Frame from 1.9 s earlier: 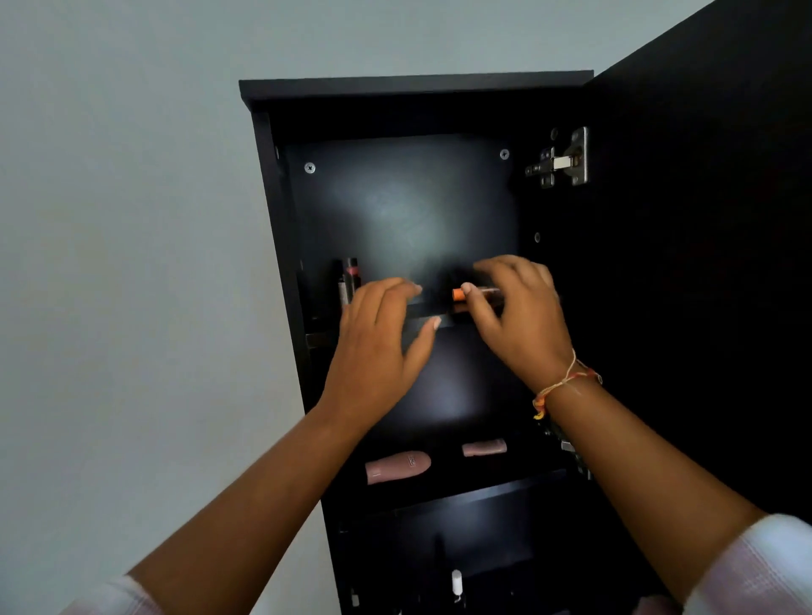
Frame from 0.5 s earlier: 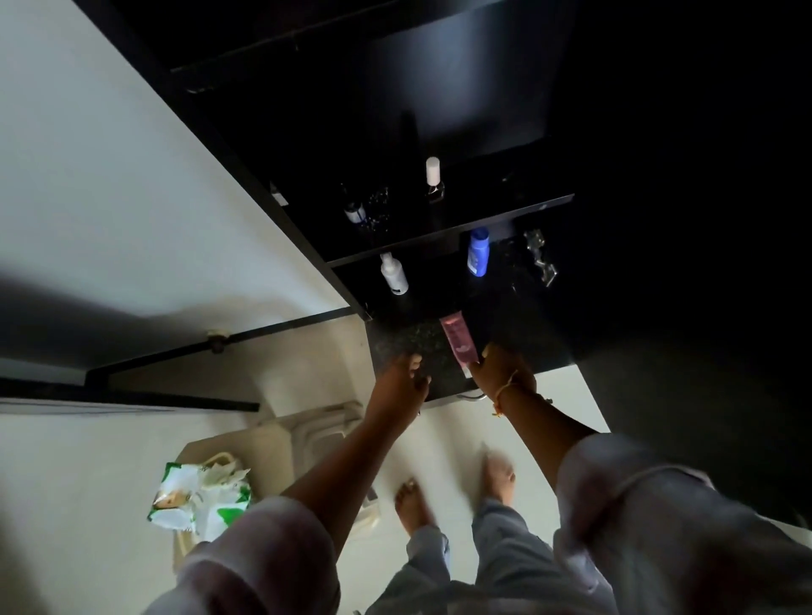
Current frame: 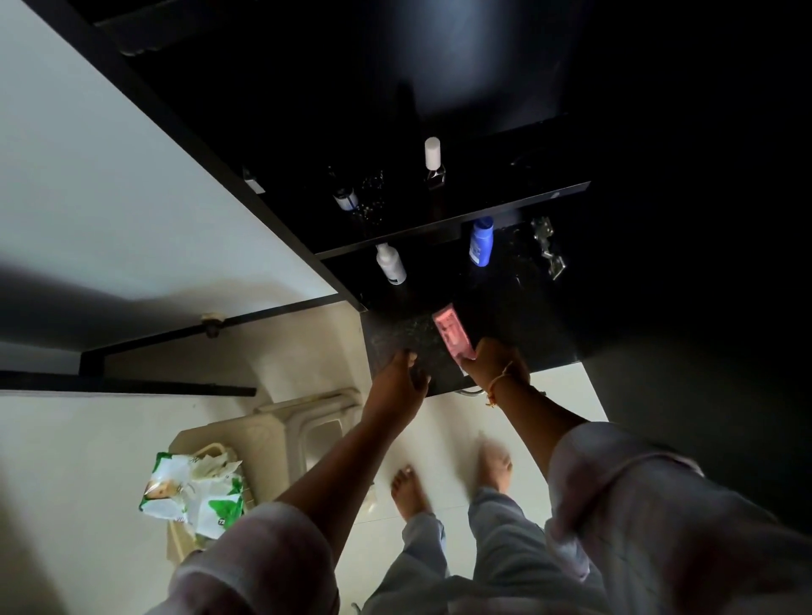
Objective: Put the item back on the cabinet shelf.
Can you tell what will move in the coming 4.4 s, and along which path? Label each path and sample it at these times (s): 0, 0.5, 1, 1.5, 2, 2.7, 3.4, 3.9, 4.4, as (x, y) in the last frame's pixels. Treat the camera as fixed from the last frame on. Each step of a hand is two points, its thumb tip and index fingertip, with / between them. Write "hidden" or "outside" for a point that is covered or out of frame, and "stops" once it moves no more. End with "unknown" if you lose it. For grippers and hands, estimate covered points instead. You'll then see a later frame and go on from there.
pink cosmetic tube: (454, 337) (442, 332) (467, 270) hidden hidden hidden hidden hidden hidden
left hand: (427, 373)/(416, 355) (421, 360)/(408, 326) (409, 267)/(408, 237) unknown
right hand: (458, 353)/(475, 359) (457, 352)/(475, 354) (499, 293)/(516, 288) unknown

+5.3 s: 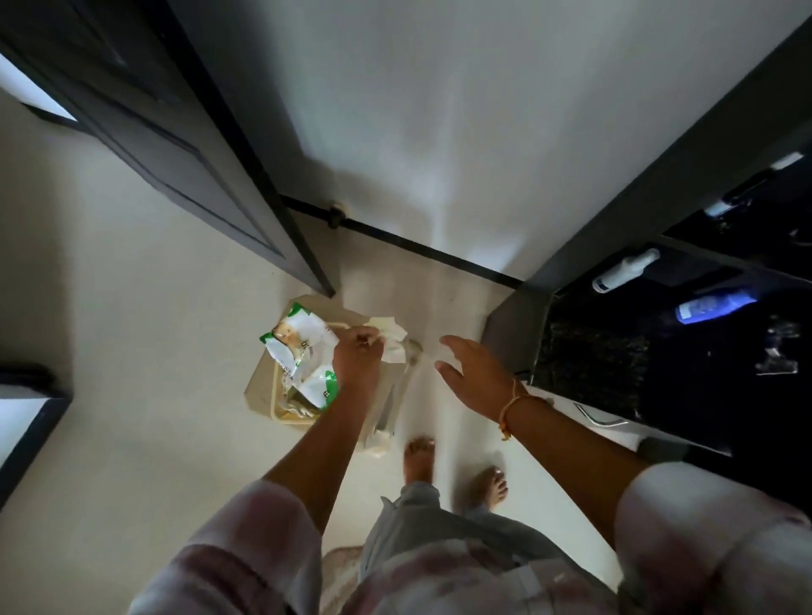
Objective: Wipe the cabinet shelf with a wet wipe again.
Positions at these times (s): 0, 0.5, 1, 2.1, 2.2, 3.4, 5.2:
white wet wipe: (387, 339) (592, 398) hidden (622, 352) (556, 346) hidden (628, 346)
left hand: (383, 341)/(381, 334) (594, 396)/(605, 385) (559, 379)/(566, 370) (534, 374)/(543, 353) (520, 369)/(532, 348) (519, 357)/(533, 334) unknown
right hand: (437, 362)/(441, 338) (605, 395)/(609, 382) unknown

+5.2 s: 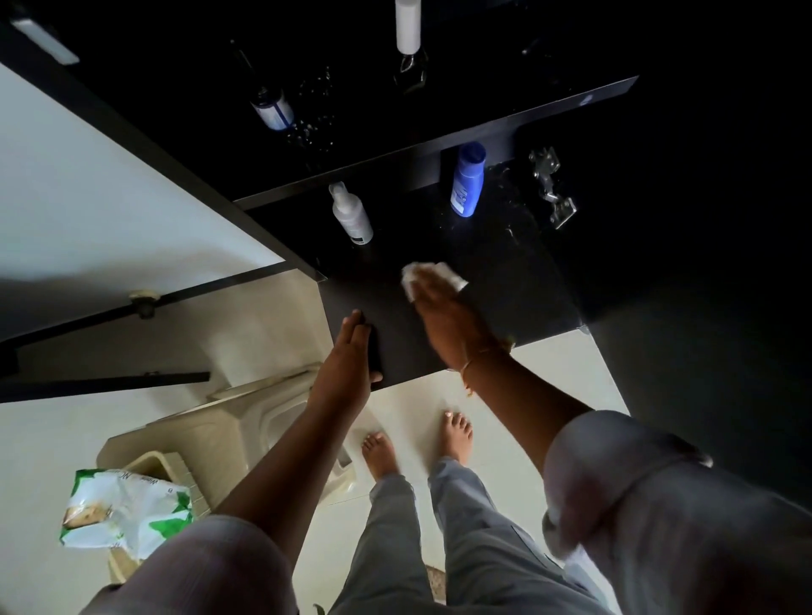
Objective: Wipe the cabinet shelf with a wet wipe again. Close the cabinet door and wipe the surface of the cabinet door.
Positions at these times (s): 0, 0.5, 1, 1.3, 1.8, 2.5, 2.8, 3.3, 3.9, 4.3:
white wet wipe: (431, 278) (558, 298) (406, 369) (440, 385) (429, 348) (466, 369) hidden hidden outside outside
black mirrored cabinet door: (710, 266) (710, 266) (710, 266) (710, 266) (710, 266) (710, 266) (710, 266) (710, 266) (710, 266) outside
right hand: (429, 299)/(419, 276) (530, 319)/(541, 284) (422, 382)/(407, 369) (444, 389)/(444, 389) (444, 377)/(428, 329) (503, 466)/(498, 305) unknown

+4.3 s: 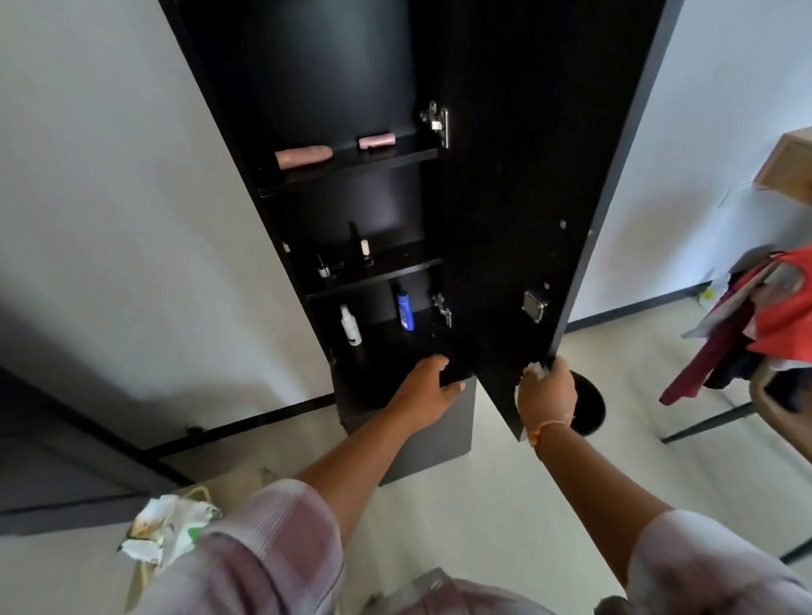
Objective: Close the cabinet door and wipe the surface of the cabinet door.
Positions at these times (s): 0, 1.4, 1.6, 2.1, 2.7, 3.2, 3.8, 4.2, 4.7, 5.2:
white wet wipe: (529, 377) (379, 362) (377, 362) (378, 357) (422, 367) (461, 347) (451, 335) (473, 390) (463, 355) (463, 402)
black mirrored cabinet door: (533, 190) (373, 249) (372, 249) (373, 243) (369, 295) stops
left hand: (463, 383)/(447, 358) (335, 352)/(341, 340) (328, 345)/(333, 331) (324, 330)/(326, 314) (382, 348)/(374, 336) (440, 376)/(431, 347) (437, 386)/(430, 353) stops
right hand: (534, 367)/(535, 366) (385, 363)/(374, 356) (380, 359)/(372, 357) (381, 352)/(375, 350) (430, 362)/(423, 364) (468, 344)/(464, 349) (457, 340)/(453, 337) (487, 389)/(474, 389) (476, 362)/(467, 357) (471, 405)/(463, 399)

